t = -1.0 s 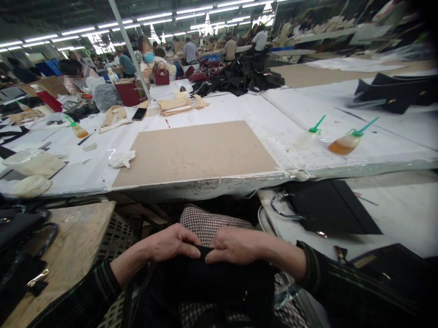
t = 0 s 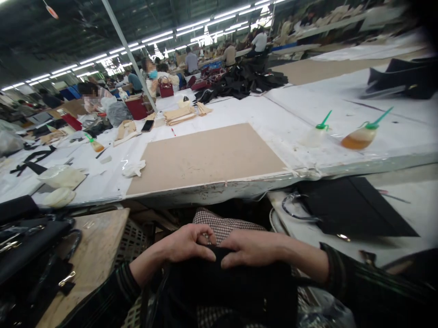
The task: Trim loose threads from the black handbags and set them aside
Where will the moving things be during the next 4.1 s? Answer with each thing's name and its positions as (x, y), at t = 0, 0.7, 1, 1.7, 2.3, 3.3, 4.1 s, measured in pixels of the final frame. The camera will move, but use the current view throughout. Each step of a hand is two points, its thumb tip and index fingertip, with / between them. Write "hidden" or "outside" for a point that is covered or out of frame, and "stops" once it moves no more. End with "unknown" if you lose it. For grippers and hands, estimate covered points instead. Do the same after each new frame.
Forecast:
black handbag: (226, 287) (217, 274) (216, 273) (216, 276) (215, 267) (212, 272) (215, 274)
left hand: (215, 261)/(212, 246) (193, 246)/(187, 258) (195, 252)/(193, 257) (195, 254)/(193, 260) (198, 246)/(197, 252) (199, 247)/(204, 245) (201, 247)/(201, 252)
right hand: (231, 268)/(231, 267) (208, 253)/(204, 249) (200, 251)/(207, 254) (212, 250)/(216, 256) (229, 239)/(224, 236) (209, 238)/(209, 238) (214, 241)/(213, 242)

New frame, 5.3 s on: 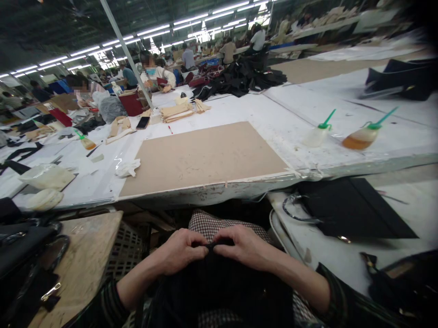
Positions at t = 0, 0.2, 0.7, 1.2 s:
left hand: (206, 252)/(207, 259) (207, 254)/(209, 260) (209, 257)/(210, 264) (216, 260)/(214, 261)
right hand: (218, 249)/(213, 246) (216, 253)/(212, 251) (227, 255)/(218, 262) (232, 256)/(221, 260)

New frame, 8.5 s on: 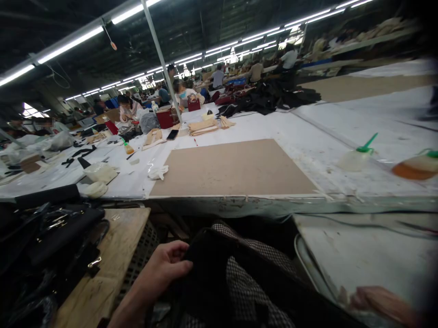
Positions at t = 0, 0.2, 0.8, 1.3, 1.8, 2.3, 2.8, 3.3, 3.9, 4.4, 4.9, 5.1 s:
black handbag: (229, 278) (226, 293) (236, 293) (227, 286) (228, 289) (222, 296) (221, 303) (216, 305) (217, 301) (216, 303) (216, 287) (227, 281)
left hand: (195, 265)/(197, 256) (206, 273)/(207, 270) (204, 289)/(201, 265) (193, 274)/(197, 270) (196, 276)/(198, 274) (185, 262)/(192, 264) (184, 265)/(188, 265) (200, 247)/(191, 261) (204, 248)/(206, 250) (209, 243)/(208, 249) (214, 254)/(213, 245) (212, 254)/(214, 251)

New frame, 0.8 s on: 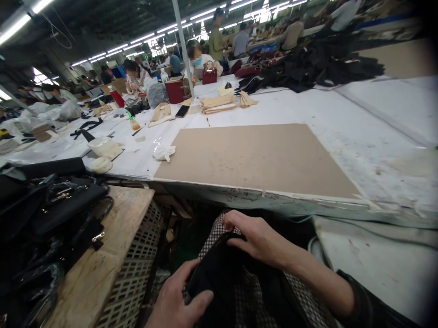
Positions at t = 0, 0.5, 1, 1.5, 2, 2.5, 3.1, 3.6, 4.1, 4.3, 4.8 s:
black handbag: (236, 284) (229, 277) (229, 280) (222, 285) (220, 291) (215, 291) (216, 287) (215, 289) (216, 274) (228, 270) (235, 296)
left hand: (206, 293)/(205, 264) (196, 281)/(200, 275) (200, 285)/(201, 278) (188, 263)/(195, 262) (185, 263)/(190, 262) (206, 245)/(194, 258) (210, 247)/(211, 248) (217, 242)/(214, 247) (220, 253)/(220, 242) (218, 256)/(221, 251) (232, 292)/(246, 253)
right hand: (232, 241)/(227, 233) (240, 237)/(231, 235) (226, 246)/(227, 241) (214, 238)/(224, 243) (212, 239)/(219, 244) (212, 241)/(217, 245) (217, 237)/(223, 243) (220, 238)/(225, 234) (261, 322)/(258, 256) (300, 308)/(288, 257) outside/(304, 309)

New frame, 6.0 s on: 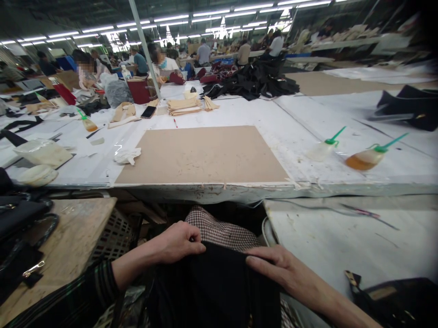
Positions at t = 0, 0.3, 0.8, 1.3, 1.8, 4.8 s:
black handbag: (216, 290) (216, 293) (212, 292) (211, 291) (213, 294) (193, 287)
left hand: (205, 249)/(197, 253) (207, 260)/(199, 260) (210, 276)/(201, 271) (209, 274)/(200, 271) (208, 263)/(199, 262) (187, 280)/(193, 261)
right hand: (249, 263)/(247, 276) (251, 260)/(241, 262) (242, 256)/(236, 252) (233, 253)/(229, 255) (232, 271)/(245, 274) (214, 256)/(213, 264)

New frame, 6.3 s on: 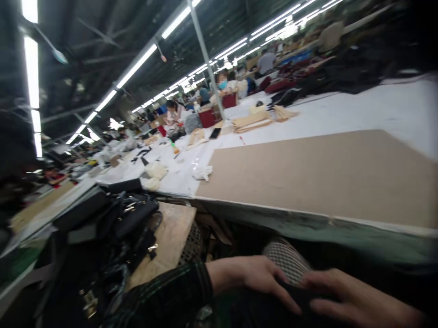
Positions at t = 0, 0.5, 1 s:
black handbag: (281, 312) (289, 327) outside

